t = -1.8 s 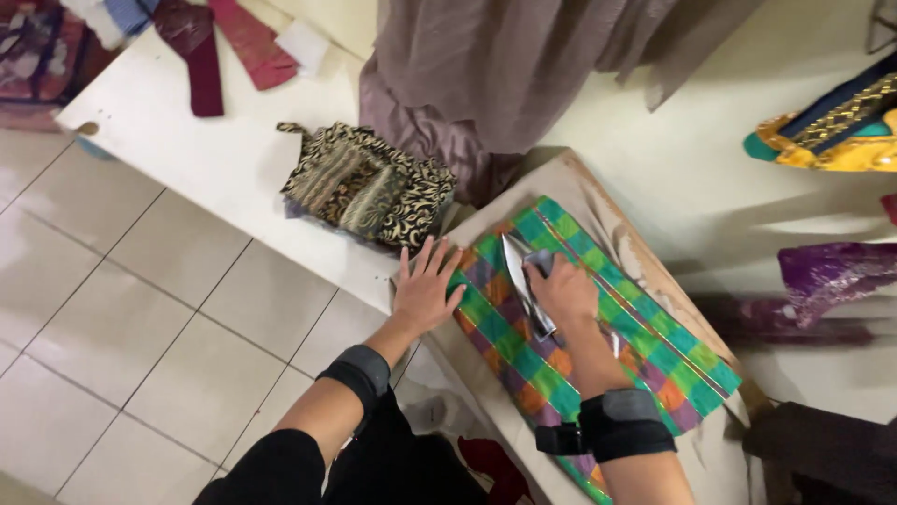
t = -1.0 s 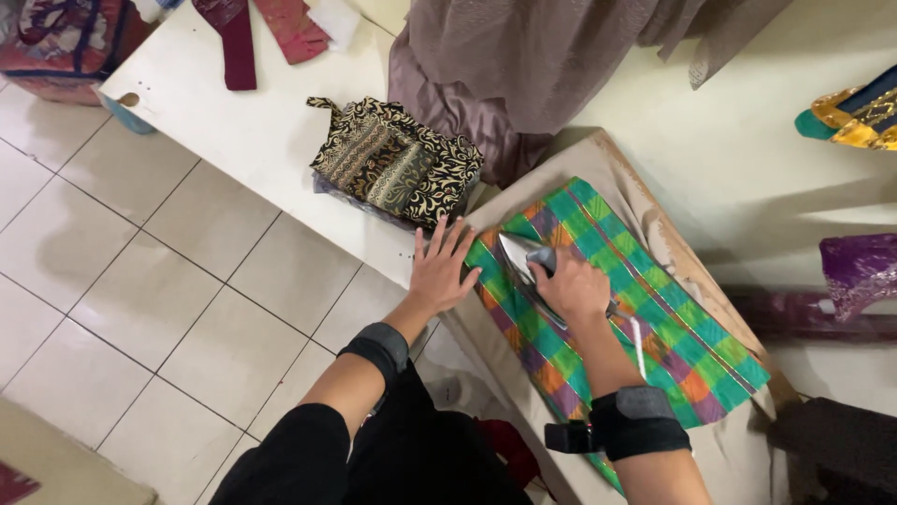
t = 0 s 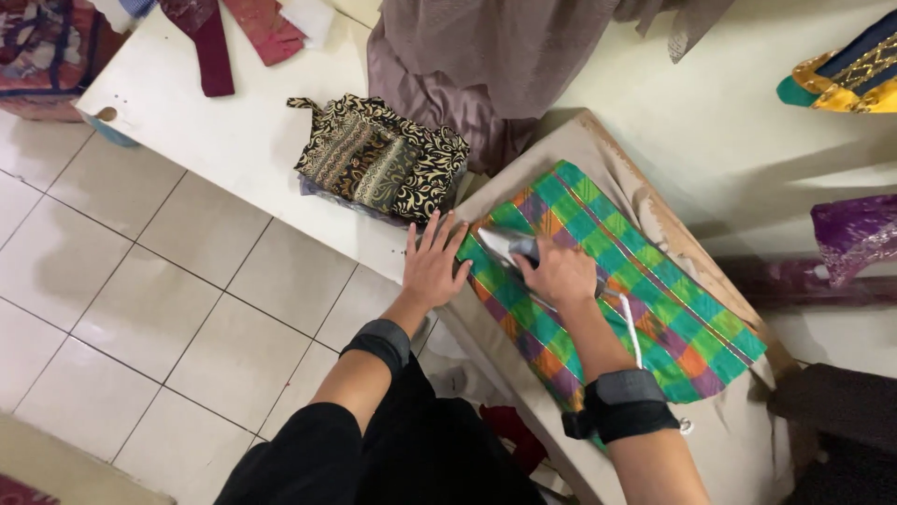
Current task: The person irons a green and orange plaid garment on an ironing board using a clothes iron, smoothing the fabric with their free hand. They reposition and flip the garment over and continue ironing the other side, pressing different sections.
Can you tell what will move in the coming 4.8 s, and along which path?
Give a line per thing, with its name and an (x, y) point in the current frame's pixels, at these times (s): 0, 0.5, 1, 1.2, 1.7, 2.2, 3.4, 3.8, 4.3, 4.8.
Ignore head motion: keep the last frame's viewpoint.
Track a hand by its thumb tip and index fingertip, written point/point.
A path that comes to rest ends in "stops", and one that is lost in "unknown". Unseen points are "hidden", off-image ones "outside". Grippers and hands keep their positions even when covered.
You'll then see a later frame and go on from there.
silver and blue clothes iron: (524, 264) (522, 264) (537, 258) (547, 253) (550, 269) (532, 303) (531, 317) (547, 293) (542, 299) (577, 258)
left hand: (470, 263)/(467, 227) (470, 265)/(467, 228) (470, 264)/(467, 231) (470, 265)/(468, 229) (468, 265)/(468, 229) (491, 275)/(520, 241) (492, 300)/(518, 252) (492, 300)/(519, 252) stops
right hand: (520, 258)/(547, 255) (517, 262)/(546, 257) (535, 246)/(566, 249) (540, 240)/(569, 243) (545, 249)/(571, 254) (536, 284)/(550, 297) (539, 303)/(542, 328) (559, 281)/(563, 304) (553, 288)/(557, 313) (599, 230)/(606, 255)

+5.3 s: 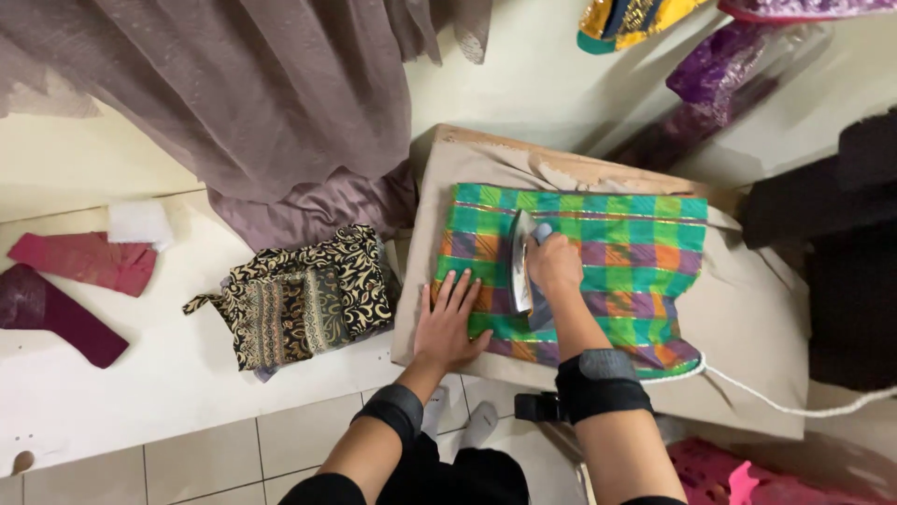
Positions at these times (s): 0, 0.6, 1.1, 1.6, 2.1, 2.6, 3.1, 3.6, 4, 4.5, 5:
silver and blue clothes iron: (530, 267) (497, 313) (494, 254) (480, 303) (468, 265) (467, 244) (452, 292) (509, 299) (568, 321) (612, 345) (628, 299)
left hand: (487, 334)/(478, 280) (474, 327)/(474, 282) (454, 320)/(455, 276) (448, 322)/(452, 279) (435, 319)/(430, 280) (426, 320)/(426, 278) (425, 319)/(422, 275) (426, 320)/(435, 281) (426, 325)/(438, 283) (561, 336)/(587, 300) (584, 328)/(598, 287)
right hand: (529, 240)/(549, 252) (501, 295)/(516, 306) (492, 228)/(512, 238) (477, 287)/(495, 300) (467, 241)/(485, 253) (461, 216)/(488, 224) (443, 269)/(466, 279) (510, 283)/(530, 295) (566, 305)/(582, 315) (616, 334)/(626, 348) (638, 275)/(649, 290)

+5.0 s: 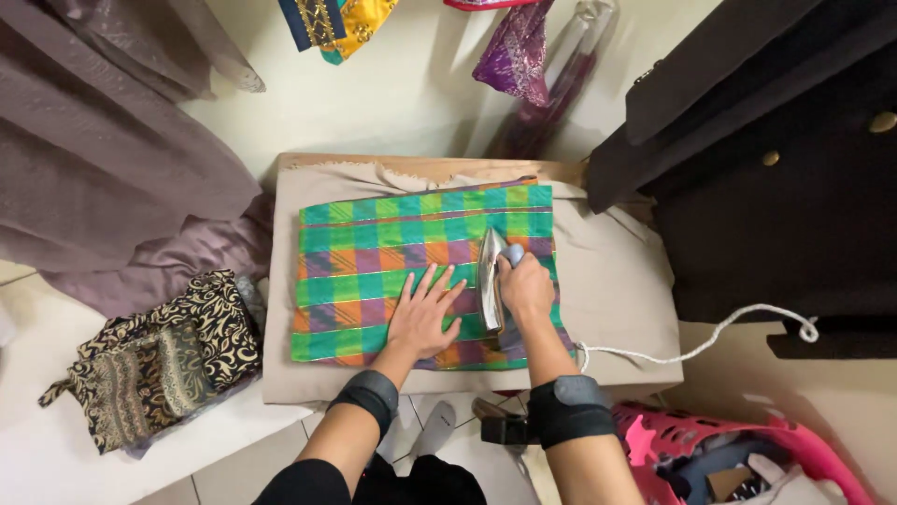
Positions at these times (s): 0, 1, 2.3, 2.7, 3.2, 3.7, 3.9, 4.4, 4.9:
silver and blue clothes iron: (499, 285) (542, 311) (548, 242) (541, 233) (541, 239) (622, 218) (629, 242) (631, 260) (631, 260)
left hand: (458, 323)/(466, 280) (460, 319)/(465, 278) (492, 294)/(488, 249) (491, 239)/(486, 203) (486, 238)/(478, 200) (480, 234)/(476, 197) (480, 235)/(477, 199) (491, 218)/(487, 188) (498, 217)/(503, 209)
right hand: (500, 261)/(519, 272) (540, 292)/(556, 304) (545, 218)/(560, 230) (539, 211)/(554, 224) (538, 224)/(552, 236) (645, 227)/(626, 248) (659, 258)/(639, 265) (650, 289)/(671, 290) (547, 222)/(555, 205)

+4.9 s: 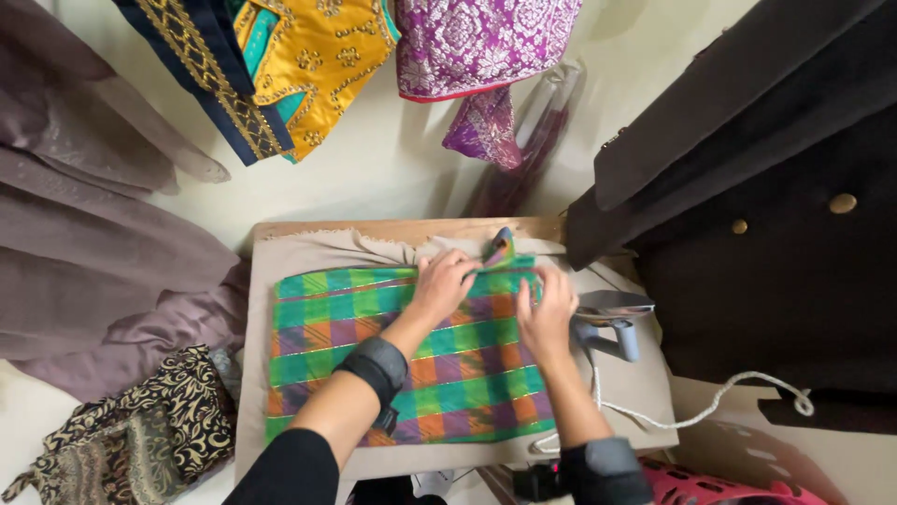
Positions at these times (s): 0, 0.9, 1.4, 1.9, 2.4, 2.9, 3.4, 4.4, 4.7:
silver and blue clothes iron: (610, 321) (610, 321) (610, 321) (610, 321) (607, 326) (551, 312) (517, 292) (532, 287) (540, 273)
left hand: (474, 277)/(480, 269) (460, 265)/(468, 255) (480, 294)/(484, 256) (483, 336)/(483, 298) (475, 358)/(471, 315) (481, 329)/(477, 286) (483, 296)/(477, 254) stops
right hand: (522, 286)/(530, 269) (516, 265)/(527, 253) (501, 283)/(517, 256) (536, 345)/(552, 333) (606, 333)/(631, 338) (552, 303)/(570, 312) (511, 268)/(529, 275) (533, 268)/(550, 279) (540, 251)/(558, 263)

